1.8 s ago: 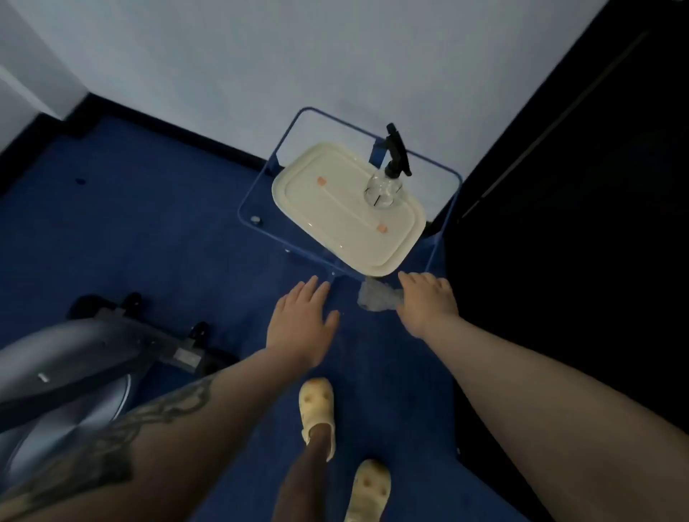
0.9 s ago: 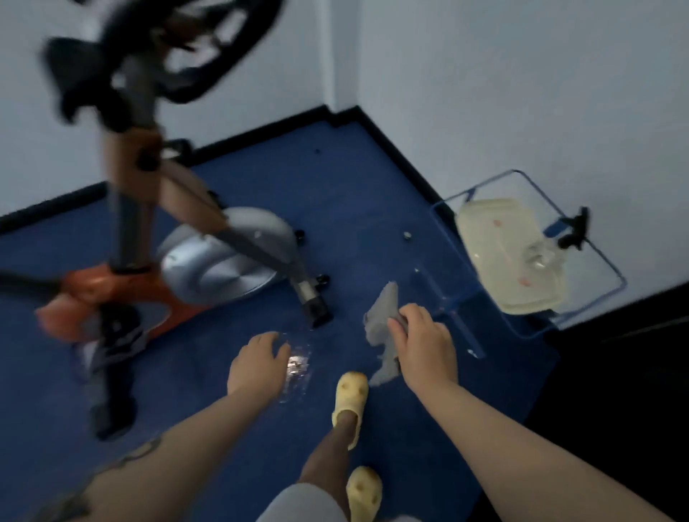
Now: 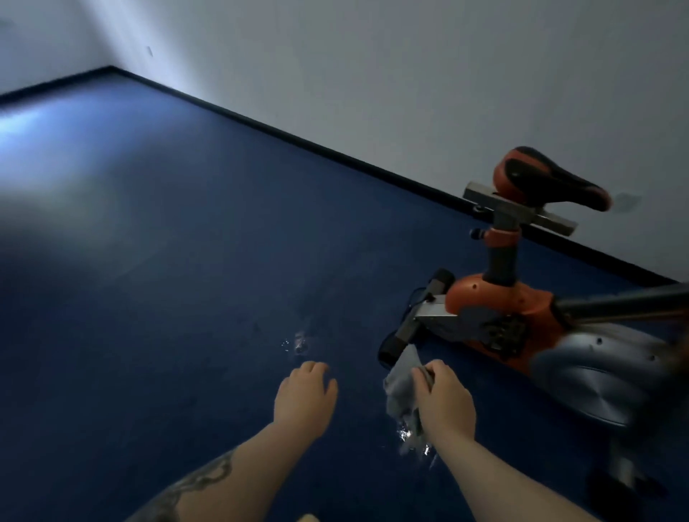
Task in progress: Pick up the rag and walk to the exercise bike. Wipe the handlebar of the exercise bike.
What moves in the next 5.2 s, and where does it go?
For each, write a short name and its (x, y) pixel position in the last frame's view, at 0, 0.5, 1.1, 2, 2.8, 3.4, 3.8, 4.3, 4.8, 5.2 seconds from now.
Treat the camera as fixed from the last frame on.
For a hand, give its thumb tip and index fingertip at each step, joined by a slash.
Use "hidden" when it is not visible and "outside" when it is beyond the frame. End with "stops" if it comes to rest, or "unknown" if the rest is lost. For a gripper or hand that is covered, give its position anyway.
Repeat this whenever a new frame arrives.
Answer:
gray rag: (403, 385) (356, 282) (359, 178) (440, 137) (513, 119) (610, 129) outside outside outside outside
left hand: (332, 375)/(327, 361) (302, 282)/(299, 278) (321, 171)/(321, 172) (412, 122)/(414, 124) (501, 116)/(507, 121) (614, 110)/(627, 114) outside outside outside outside
right hand: (416, 367)/(420, 387) (363, 268)/(365, 281) (366, 171)/(368, 180) (450, 134)/(446, 139) (526, 117)/(518, 120) (629, 128)/(619, 128) outside outside outside outside

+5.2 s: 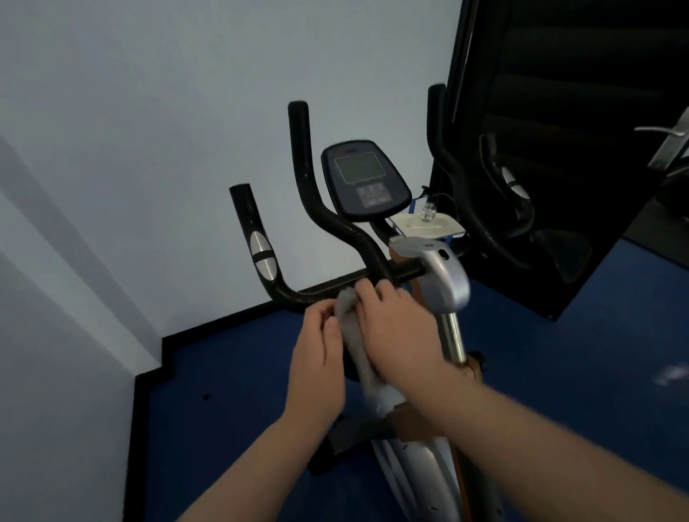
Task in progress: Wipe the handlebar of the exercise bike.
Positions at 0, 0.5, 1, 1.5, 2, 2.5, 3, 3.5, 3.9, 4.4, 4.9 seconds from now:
gray rag: (352, 328) (357, 325) (379, 297) (385, 333) (361, 312) (380, 328) (380, 327) (383, 317) (346, 290) (400, 273) (380, 271)
left hand: (330, 316)/(348, 304) (329, 318)/(349, 308) (329, 318)/(348, 308) (318, 323)/(342, 306) (328, 294)/(344, 304) (324, 298)/(341, 302) (327, 293)/(344, 299) (322, 299)/(343, 302) (325, 300)/(343, 312) (334, 296)/(348, 293) (339, 253)/(347, 244)
right hand: (360, 310)/(361, 292) (374, 289)/(374, 290) (354, 297)/(348, 289) (346, 363)/(345, 349) (348, 284)/(363, 293) (378, 299)/(388, 315) (375, 292)/(386, 301) (384, 305)/(390, 310) (341, 281)/(360, 274) (413, 255)/(403, 242) (385, 285)/(376, 271)

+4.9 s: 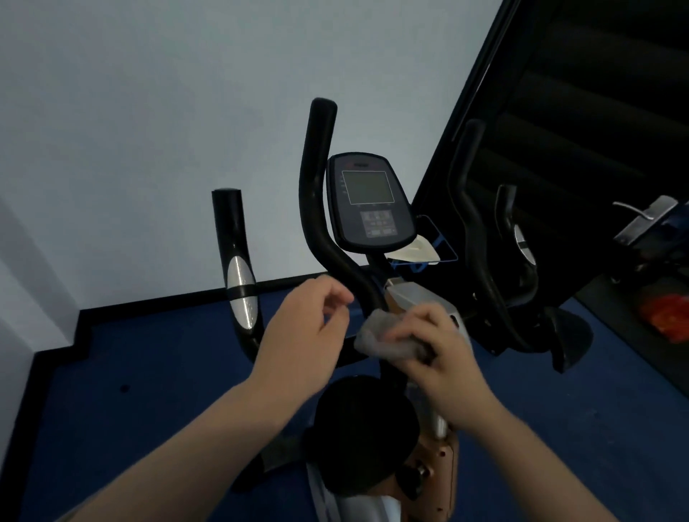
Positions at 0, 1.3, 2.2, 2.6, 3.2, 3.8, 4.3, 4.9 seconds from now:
gray rag: (386, 337) (387, 300) (397, 301) (398, 314) (401, 365) (342, 227) (302, 199) (307, 188)
left hand: (342, 306)/(356, 299) (331, 226)/(341, 234) (353, 250)/(355, 255) (351, 251)/(355, 258) (353, 256)/(356, 263) (288, 164)/(308, 149) (276, 178)/(274, 197) (260, 171)/(253, 209)
right hand: (389, 354)/(383, 337) (375, 308)/(372, 295) (386, 297)/(388, 285) (384, 312)/(388, 301) (388, 381)/(389, 367) (339, 233)/(333, 220) (297, 203)/(293, 195) (299, 191)/(293, 178)

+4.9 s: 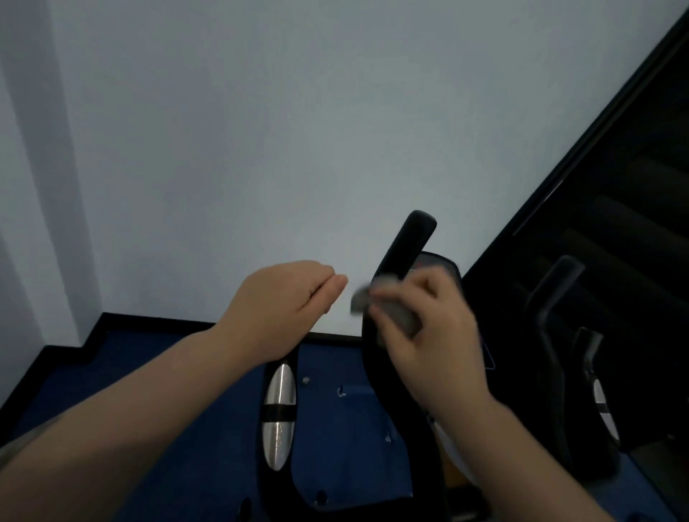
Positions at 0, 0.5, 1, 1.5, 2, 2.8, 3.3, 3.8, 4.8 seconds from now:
gray rag: (385, 305) (401, 205) (429, 212) (436, 237) (409, 311) (385, 308) (396, 356) (449, 416) (444, 452)
left hand: (340, 275)/(317, 308) (342, 285)/(313, 306) (342, 276)/(318, 304) (336, 280)/(313, 307) (334, 277)/(314, 307) (338, 274)/(322, 299) (364, 289)/(365, 296) (380, 309)/(384, 315) (420, 435)/(436, 411)
right hand: (375, 304)/(373, 289) (390, 210)/(389, 202) (443, 212)/(440, 185) (432, 245)/(432, 218) (410, 315)/(414, 283) (374, 320)/(369, 312) (400, 366)/(390, 355) (435, 398)/(420, 378) (459, 474)/(443, 446)

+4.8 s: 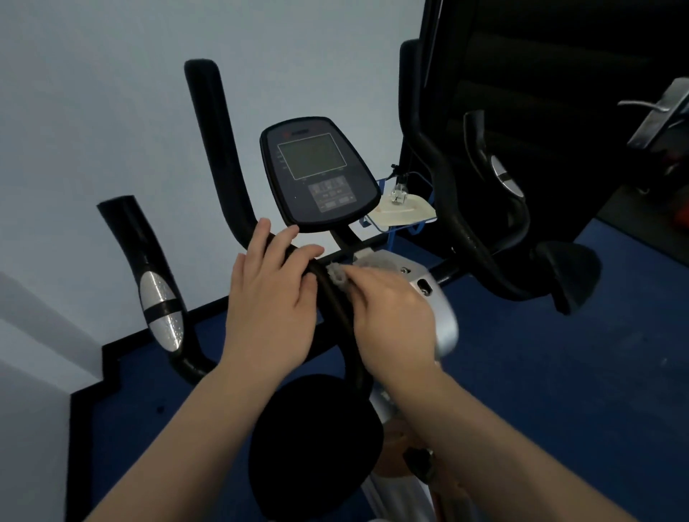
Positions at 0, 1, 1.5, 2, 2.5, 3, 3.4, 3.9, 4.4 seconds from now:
gray rag: (339, 276) (335, 289) (361, 352) (290, 329) (267, 276) (263, 340) (255, 346) (215, 391) (159, 310)
left hand: (307, 272)/(320, 248) (301, 273)/(317, 241) (263, 294)/(298, 247) (189, 291)/(217, 284) (130, 273)/(167, 267) (143, 269)/(172, 277) (152, 267)/(182, 276) (154, 269)/(179, 278) (104, 219)/(129, 192)
right hand: (355, 284)/(340, 272) (358, 312)/(342, 284) (372, 352)/(345, 326) (292, 326)/(290, 316) (270, 250)/(268, 245) (282, 335)/(276, 359) (240, 370)/(250, 345) (192, 367)/(225, 365) (129, 307)/(178, 281)

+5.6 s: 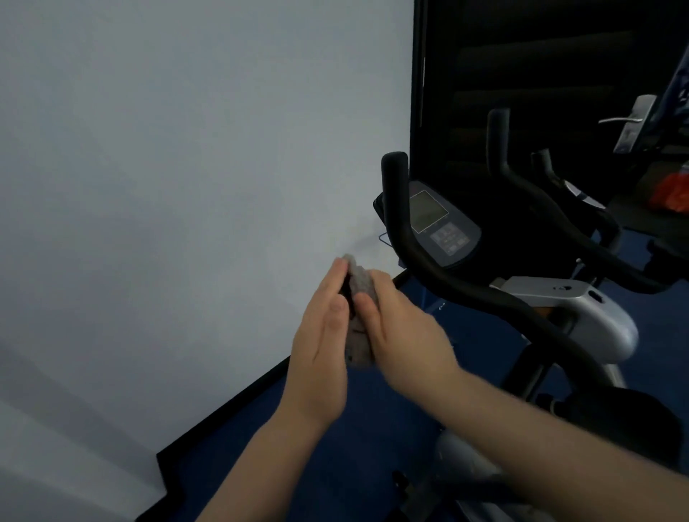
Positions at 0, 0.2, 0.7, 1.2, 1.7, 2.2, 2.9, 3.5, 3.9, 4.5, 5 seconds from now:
gray rag: (360, 312) (357, 333) (420, 386) (405, 353) (489, 391) (502, 388) (475, 407) (424, 343) (428, 371) (399, 414) (382, 376)
left hand: (341, 295)/(347, 258) (346, 273)/(361, 250) (388, 300)/(371, 299) (404, 300)/(369, 305) (418, 309)/(373, 327) (418, 306)/(374, 324) (419, 306)/(377, 323) (414, 306)/(377, 322) (413, 306)/(375, 323) (372, 272)/(380, 272) (355, 281)/(369, 264)
right hand: (350, 296)/(352, 288) (338, 259)/(340, 268) (418, 407)/(415, 353) (411, 354)/(415, 357) (462, 391)/(503, 363) (509, 371)/(524, 371) (525, 385)/(516, 386) (438, 361)/(432, 368) (434, 375)/(438, 366) (408, 364)/(413, 349) (396, 375)/(398, 323)

